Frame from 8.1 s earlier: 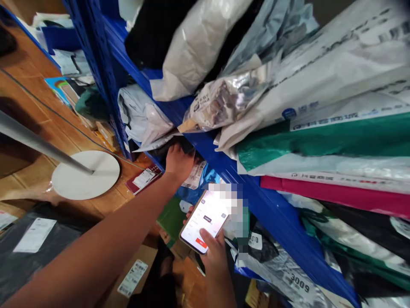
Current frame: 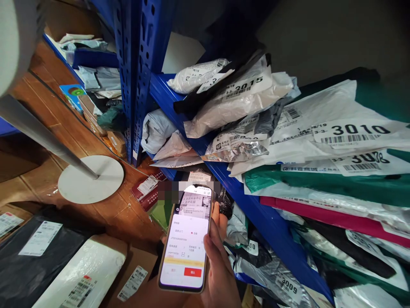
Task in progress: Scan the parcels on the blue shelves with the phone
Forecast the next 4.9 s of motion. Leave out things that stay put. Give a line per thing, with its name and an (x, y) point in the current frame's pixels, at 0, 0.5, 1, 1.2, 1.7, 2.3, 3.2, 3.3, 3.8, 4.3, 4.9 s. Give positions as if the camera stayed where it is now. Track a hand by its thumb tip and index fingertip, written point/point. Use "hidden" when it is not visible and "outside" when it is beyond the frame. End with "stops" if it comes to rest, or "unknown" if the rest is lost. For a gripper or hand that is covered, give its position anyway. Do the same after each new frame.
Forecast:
smartphone: (187, 239) (171, 266) hidden hidden hidden hidden hidden hidden outside hidden hidden
right hand: (196, 212)/(197, 200) outside/(183, 218) unknown

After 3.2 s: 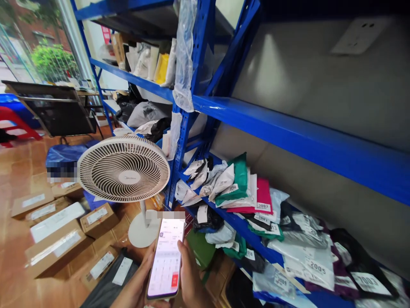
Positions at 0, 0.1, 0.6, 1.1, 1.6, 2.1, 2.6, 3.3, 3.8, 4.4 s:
smartphone: (167, 257) (165, 256) (157, 251) (161, 234) (164, 239) (162, 243) (163, 242) (160, 246) (159, 241) (167, 241)
right hand: (179, 241)/(174, 235) (177, 241)/(173, 236) (162, 247)/(166, 242) (164, 238)/(161, 226) (161, 251)/(166, 229) (169, 254)/(163, 231) (171, 251)/(164, 231) (167, 250)/(162, 233) (167, 239)/(162, 229) (167, 259)/(175, 228)

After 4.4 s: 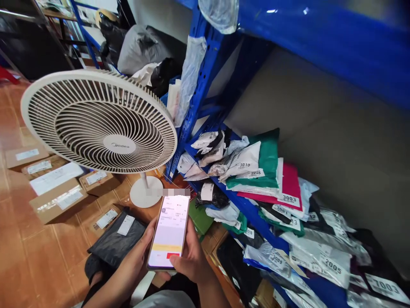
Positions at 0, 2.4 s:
smartphone: (169, 231) (215, 209)
small black parcel with white label: (212, 194) (211, 185)
left hand: (158, 225)/(161, 213) (208, 187)/(210, 181)
right hand: (170, 259)/(179, 212) (210, 206)/(216, 204)

